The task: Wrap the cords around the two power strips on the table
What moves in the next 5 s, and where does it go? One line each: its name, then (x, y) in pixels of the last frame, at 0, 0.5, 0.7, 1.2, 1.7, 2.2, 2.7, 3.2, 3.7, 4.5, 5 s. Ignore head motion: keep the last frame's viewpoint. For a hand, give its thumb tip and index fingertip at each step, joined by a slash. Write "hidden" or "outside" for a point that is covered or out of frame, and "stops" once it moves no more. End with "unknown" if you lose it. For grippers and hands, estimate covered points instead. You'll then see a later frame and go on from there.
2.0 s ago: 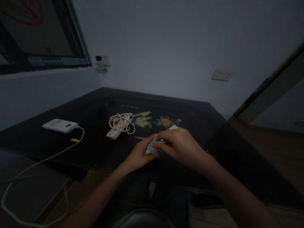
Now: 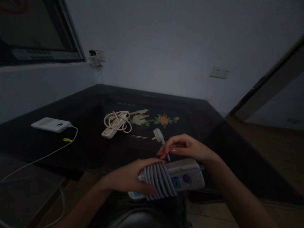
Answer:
white power strip with blue sockets and grey cord: (166, 179) (156, 160) (156, 154) (157, 148) (158, 150) (158, 156) (159, 155) (160, 153) stops
left hand: (155, 193)/(164, 161) (156, 169)/(158, 148) (155, 161)/(154, 142) (158, 163)/(151, 136) (158, 161)/(153, 138) (158, 159)/(158, 145) (157, 156)/(158, 145) (159, 153)/(157, 142) (161, 158)/(155, 141) (164, 163)/(156, 142) (162, 159)/(157, 141)
right hand: (168, 153)/(165, 154) (167, 158)/(154, 152) (164, 164)/(158, 156) (167, 158)/(158, 154) (168, 150)/(161, 143) (168, 144)/(161, 140) (166, 144)/(160, 139) (168, 146)/(162, 140) (171, 148)/(164, 144) (168, 150)/(159, 144) (177, 145)/(169, 143)

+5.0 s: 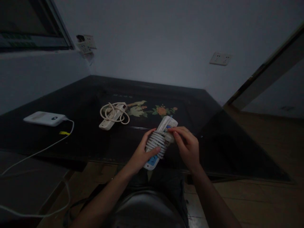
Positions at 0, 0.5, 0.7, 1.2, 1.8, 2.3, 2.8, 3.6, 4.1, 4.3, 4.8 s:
white power strip with blue sockets and grey cord: (160, 142) (159, 143) (159, 143) (158, 142) (162, 142) (157, 142) (154, 145) (192, 120) stops
left hand: (161, 147)/(155, 130) (159, 146)/(154, 130) (159, 145)/(153, 130) (156, 143)/(151, 132) (156, 146)/(152, 134) (150, 142)/(154, 139) (142, 133)/(155, 134) (160, 123)/(161, 122) (154, 125)/(156, 124) stops
right hand: (175, 133)/(168, 131) (173, 138)/(167, 135) (172, 139)/(167, 135) (179, 145)/(178, 136) (155, 160)/(169, 141) (153, 160)/(166, 140) (151, 162)/(163, 141) (186, 130)/(197, 119) (190, 124)/(199, 119) stops

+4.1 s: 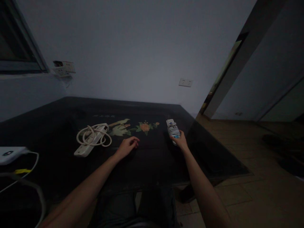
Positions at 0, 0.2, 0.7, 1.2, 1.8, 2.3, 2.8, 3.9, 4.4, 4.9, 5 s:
cream power strip with cream cord: (91, 140) (91, 140) (91, 140) (91, 140) (91, 140) (91, 140) (91, 140) (91, 140) (94, 140) (131, 144) (141, 145)
left hand: (137, 142)/(140, 142) (138, 143)/(140, 142) (137, 143)/(140, 143) (137, 143)/(140, 139) (137, 143)/(140, 139) (137, 143)/(140, 140) (138, 144)/(141, 141) (72, 126)/(80, 129) (86, 128)/(96, 129) (129, 131)/(131, 129) (135, 133)/(136, 131)
right hand: (171, 136)/(178, 130) (171, 137)/(177, 130) (172, 138)/(179, 131) (172, 137)/(178, 129) (173, 138)/(179, 129) (173, 138)/(178, 130) (175, 136)/(180, 129) (121, 140)/(122, 133) (95, 139)/(104, 127) (133, 140)/(139, 128) (143, 140)/(148, 129)

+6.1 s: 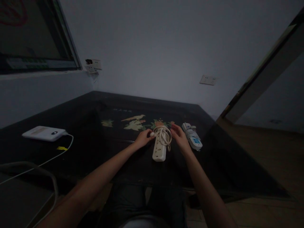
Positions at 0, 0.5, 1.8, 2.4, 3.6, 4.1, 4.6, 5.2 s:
right hand: (169, 131)/(170, 125) (167, 135)/(167, 127) (171, 133)/(171, 129) (171, 132)/(171, 129) (170, 133)/(171, 129) (163, 130)/(165, 134) (164, 129)/(162, 129) (164, 129)/(162, 128)

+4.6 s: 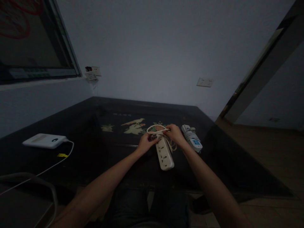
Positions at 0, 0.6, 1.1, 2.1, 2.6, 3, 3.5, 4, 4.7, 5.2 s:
left hand: (158, 140)/(156, 134) (159, 140)/(157, 135) (156, 139)/(154, 133) (159, 132)/(159, 127) (154, 127)/(158, 126) (158, 132)/(158, 124) (156, 135)/(161, 129) (157, 131)/(163, 126) (158, 130)/(160, 128) (156, 129)/(157, 128)
right hand: (164, 131)/(162, 131) (164, 132)/(162, 131) (167, 131)/(165, 132) (174, 133)/(178, 132) (172, 135)/(171, 134) (171, 135)/(169, 133) (171, 134)/(169, 131) (167, 136)/(164, 134) (183, 136)/(180, 133) (204, 128)/(205, 125)

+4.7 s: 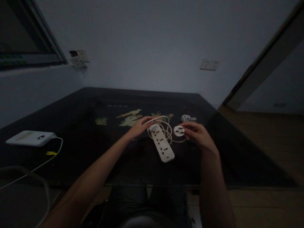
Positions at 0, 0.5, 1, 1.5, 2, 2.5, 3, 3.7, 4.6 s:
cream power strip with cream cord: (161, 143) (161, 142) (162, 141) (163, 143) (159, 146) (136, 156) stops
left hand: (154, 122)/(156, 120) (151, 122)/(153, 120) (149, 122)/(148, 111) (170, 141)/(168, 130) (169, 143)/(168, 136) (153, 158)/(156, 150) (160, 124)/(163, 116) (159, 118)/(166, 108) (141, 110)/(140, 108)
right hand: (182, 130)/(178, 126) (207, 119)/(208, 115) (209, 118)/(210, 114) (197, 111)/(194, 107) (200, 109)/(197, 106) (188, 122)/(184, 116) (173, 116)/(176, 114) (161, 111)/(156, 110) (165, 133)/(167, 134)

